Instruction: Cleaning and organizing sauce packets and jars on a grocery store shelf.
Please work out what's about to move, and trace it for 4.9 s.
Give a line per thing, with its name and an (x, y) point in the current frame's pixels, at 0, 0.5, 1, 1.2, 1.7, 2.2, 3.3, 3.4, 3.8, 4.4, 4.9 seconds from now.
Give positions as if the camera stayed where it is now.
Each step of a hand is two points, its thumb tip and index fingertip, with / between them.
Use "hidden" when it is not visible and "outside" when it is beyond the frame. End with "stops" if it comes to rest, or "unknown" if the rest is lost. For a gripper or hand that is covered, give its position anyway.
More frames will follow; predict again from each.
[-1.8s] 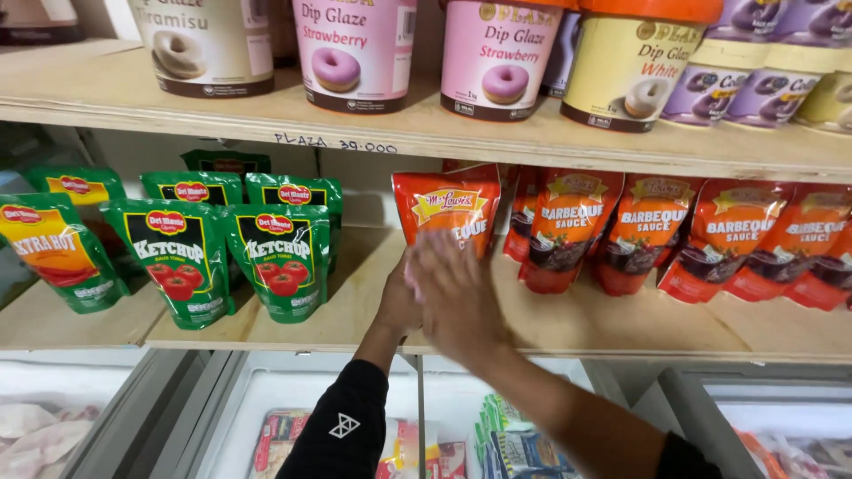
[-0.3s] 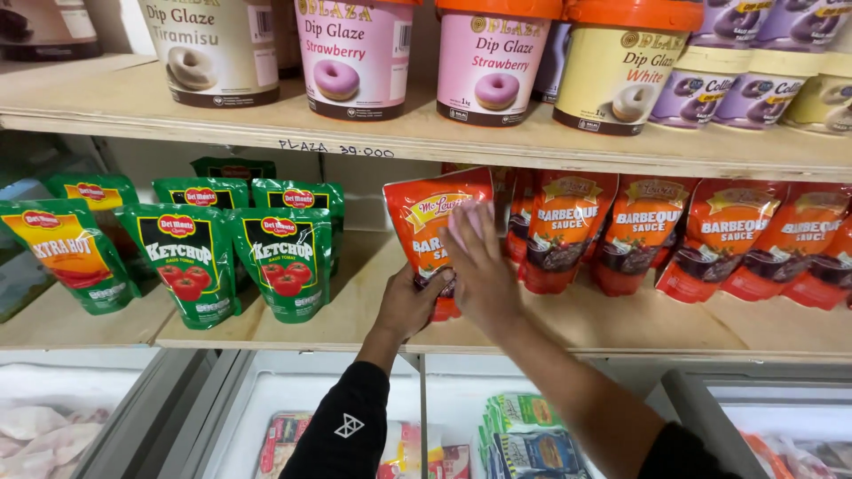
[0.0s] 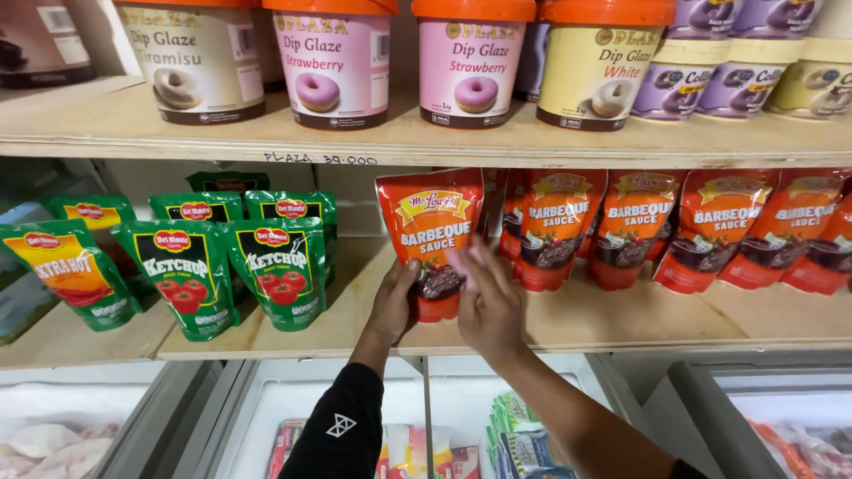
pink cleaning cloth: (462, 263) (451, 260) (461, 289) (485, 283) (494, 283) (450, 209) (435, 230) (477, 192) (418, 295) (478, 285) (452, 293)
orange barbeque sauce pouch: (431, 242) (441, 234) (447, 239) (458, 255) (448, 245) (440, 250) (465, 232) (452, 243) (452, 236) (461, 241) (439, 235)
left hand: (415, 258)/(430, 242) (390, 248)/(426, 247) (412, 259)/(436, 257) (432, 276)/(437, 267) (453, 284)/(444, 260) (459, 292)/(448, 257) (455, 294)/(443, 264) (459, 293)/(449, 260) (430, 274)/(435, 247) (447, 286)/(436, 253) (435, 264)/(428, 249)
right hand: (468, 285)/(446, 258) (433, 308)/(426, 258) (435, 331)/(456, 291) (436, 306)/(491, 258) (499, 275)/(509, 259) (458, 220)/(444, 197) (453, 274)/(412, 255) (492, 241)/(464, 211) (434, 333)/(411, 311) (443, 320)/(472, 276) (448, 327)/(454, 297)

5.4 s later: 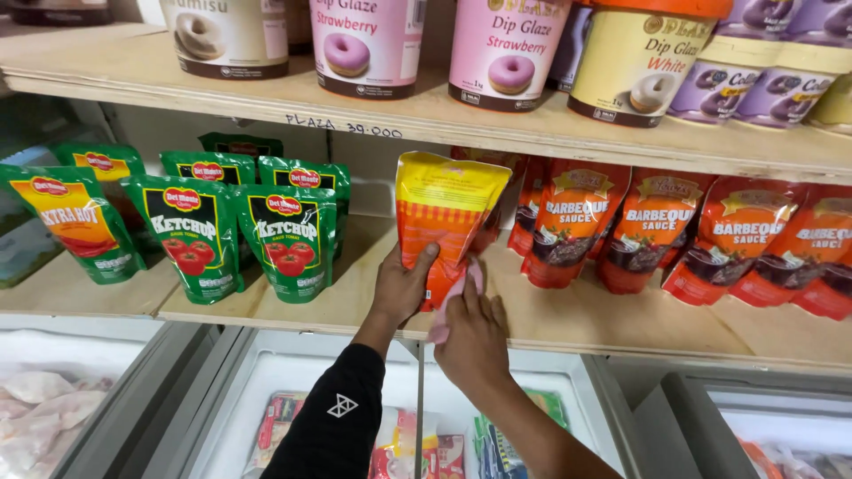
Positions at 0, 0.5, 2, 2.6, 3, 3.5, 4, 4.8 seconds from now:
pink cleaning cloth: (455, 298) (459, 285) (466, 289) (459, 282) (466, 283) (467, 291) (468, 290) (457, 297)
orange barbeque sauce pouch: (445, 224) (440, 229) (459, 233) (444, 227) (439, 233) (439, 243) (444, 230) (422, 218)
left hand: (434, 244)/(431, 236) (429, 246)/(431, 252) (411, 236)/(440, 244) (434, 248)/(416, 236) (435, 259)/(415, 218) (457, 280)/(429, 228) (475, 252)/(395, 177) (449, 291)/(379, 223)
right hand: (448, 326)/(455, 298) (457, 306)/(459, 291) (458, 292)/(464, 282) (430, 292)/(461, 290) (449, 295)/(471, 294) (460, 299)/(465, 292) (462, 306)/(462, 290) (451, 299)/(453, 262)

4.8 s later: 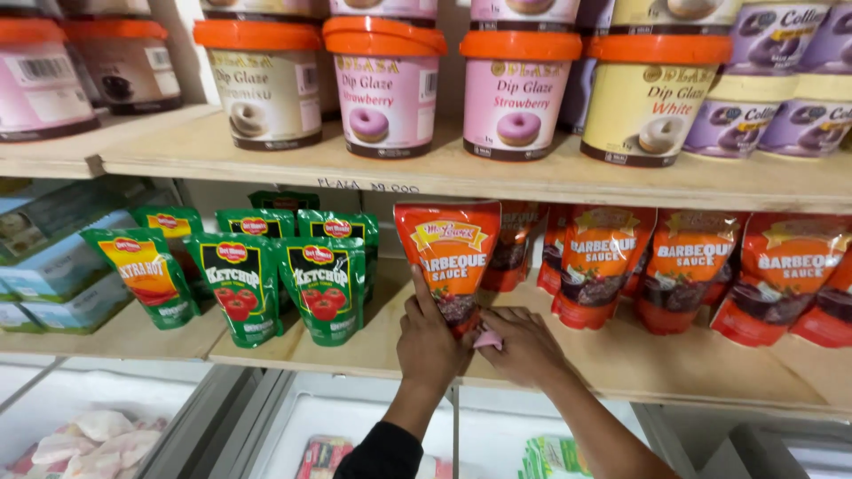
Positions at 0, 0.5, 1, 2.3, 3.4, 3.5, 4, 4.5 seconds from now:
pink cleaning cloth: (487, 341) (487, 333) (491, 335) (491, 336) (502, 321) (502, 320) (509, 320) (523, 319)
orange barbeque sauce pouch: (449, 263) (436, 256) (421, 239) stops
orange barbeque sauce pouch: (513, 245) (513, 245) (513, 245) (513, 245) (513, 245) (513, 245) (522, 229) (526, 264)
left hand: (477, 334)/(408, 270) (465, 316)/(396, 258) (440, 273)/(387, 237) (439, 273)/(412, 249) (442, 285)/(404, 274) (465, 295)/(407, 264) (520, 278)/(475, 246) (500, 328)/(488, 300)
right hand: (481, 343)/(482, 306) (476, 343)/(477, 306) (481, 343)/(474, 313) (480, 345)/(470, 326) (497, 321)/(501, 309) (498, 318)/(502, 301) (508, 322)/(508, 276) (521, 315)/(536, 272)

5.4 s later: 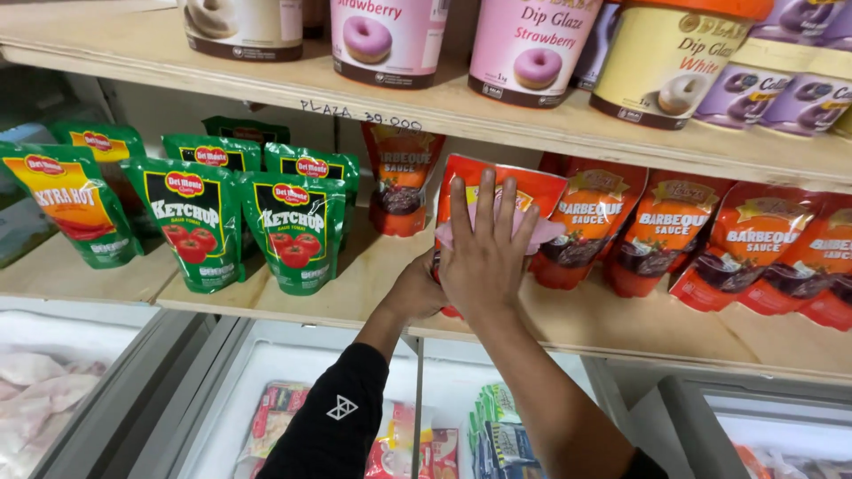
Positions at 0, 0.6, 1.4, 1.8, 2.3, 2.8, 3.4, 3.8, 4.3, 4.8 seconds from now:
pink cleaning cloth: (513, 232) (462, 246) (491, 218) (490, 198) (451, 203) (455, 198) (458, 216) (540, 206) (498, 186) (521, 197)
orange barbeque sauce pouch: (493, 226) (480, 218) (464, 225) (459, 219) (477, 221) (469, 230) (480, 242) (490, 239) (490, 234) (492, 221)
left hand: (474, 298)/(468, 252) (470, 288)/(473, 260) (474, 289)/(472, 257) (467, 287)/(462, 272) (467, 285)/(456, 265) (459, 272)/(462, 261) (456, 277)/(450, 281) (470, 272)/(468, 248) (469, 176)/(479, 182) (490, 228)/(487, 215)
right hand: (445, 237)/(459, 182) (406, 265)/(402, 218) (508, 201)/(516, 182) (453, 231)/(476, 211) (460, 235)/(453, 207) (475, 236)/(453, 209) (477, 249)/(463, 223) (557, 197)/(559, 185) (538, 183)/(557, 142) (522, 191)/(551, 162)

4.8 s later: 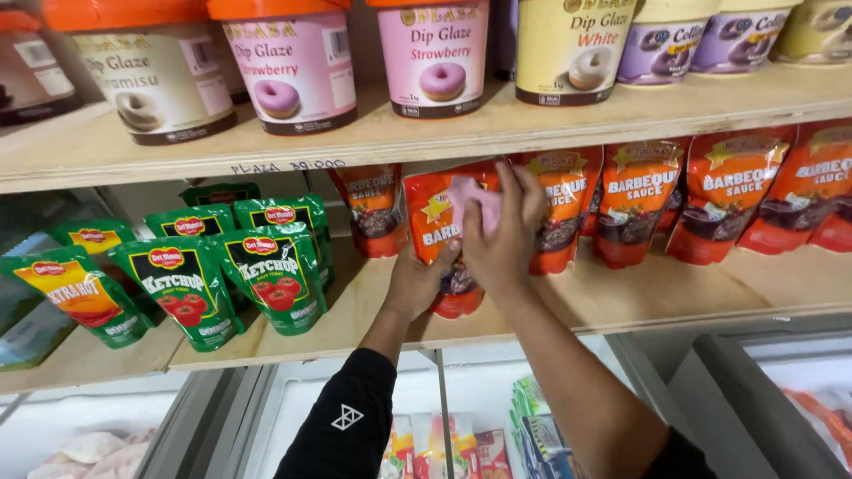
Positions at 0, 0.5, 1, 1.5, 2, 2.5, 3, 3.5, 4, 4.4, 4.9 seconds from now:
pink cleaning cloth: (475, 206) (492, 222) (490, 213) (472, 232) (431, 251) (477, 256) (444, 206) (464, 177) (387, 247) (431, 310) (436, 307)
orange barbeque sauce pouch: (446, 237) (435, 232) (433, 234) (437, 238) (437, 220) (435, 240) (435, 248) (436, 245) (440, 227) (439, 237) (425, 234)
left hand: (455, 241)/(453, 229) (455, 267)/(450, 252) (449, 273)/(444, 257) (411, 257)/(431, 246) (398, 259)/(420, 255) (417, 263)/(409, 250) (451, 289)/(430, 250) (454, 292)/(437, 254) (423, 272)/(429, 255) (447, 282)/(427, 257) (420, 262)/(413, 240)
right hand: (476, 200)/(495, 167) (505, 222)/(509, 194) (495, 228)/(513, 193) (457, 254)/(465, 228) (409, 293)/(398, 269) (473, 285)/(470, 269) (450, 237)/(441, 204) (460, 197)/(442, 187) (393, 274)/(383, 249) (446, 330)/(441, 324) (434, 325)/(444, 308)

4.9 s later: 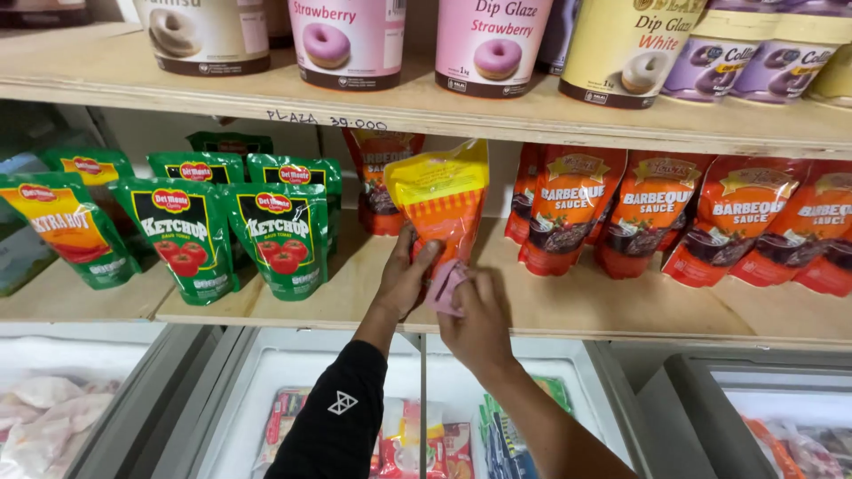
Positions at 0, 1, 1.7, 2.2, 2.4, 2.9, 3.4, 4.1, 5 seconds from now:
pink cleaning cloth: (447, 287) (437, 266) (484, 253) (503, 234) (517, 191) (481, 253) (427, 272) (425, 271) hidden
orange barbeque sauce pouch: (442, 213) (449, 209) (458, 212) (463, 220) (460, 221) (445, 215) (385, 204) (378, 204) (377, 205)
left hand: (435, 241)/(428, 218) (396, 226)/(426, 227) (469, 278)/(421, 211) (474, 287)/(432, 228) (473, 284)/(428, 223) (466, 277)/(405, 217) (413, 263)/(341, 210) (407, 269)/(333, 226) (406, 267)/(334, 227)
right hand: (444, 306)/(455, 290) (454, 264)/(454, 271) (460, 248)/(461, 236) (516, 171)/(500, 175) (516, 160)/(508, 149) (450, 255)/(463, 240) (412, 273)/(423, 237) (415, 275)/(419, 242) (406, 204)/(407, 209)

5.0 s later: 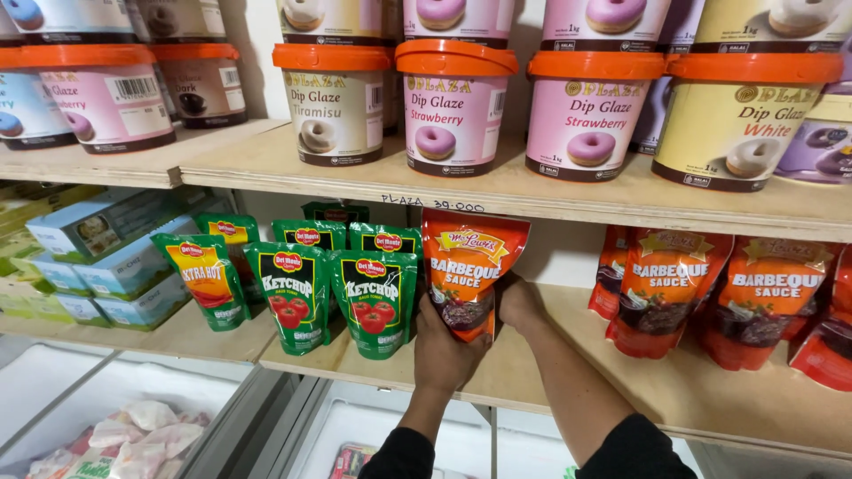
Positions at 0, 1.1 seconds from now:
right hand: (489, 272)/(489, 277) (517, 286)/(509, 279)

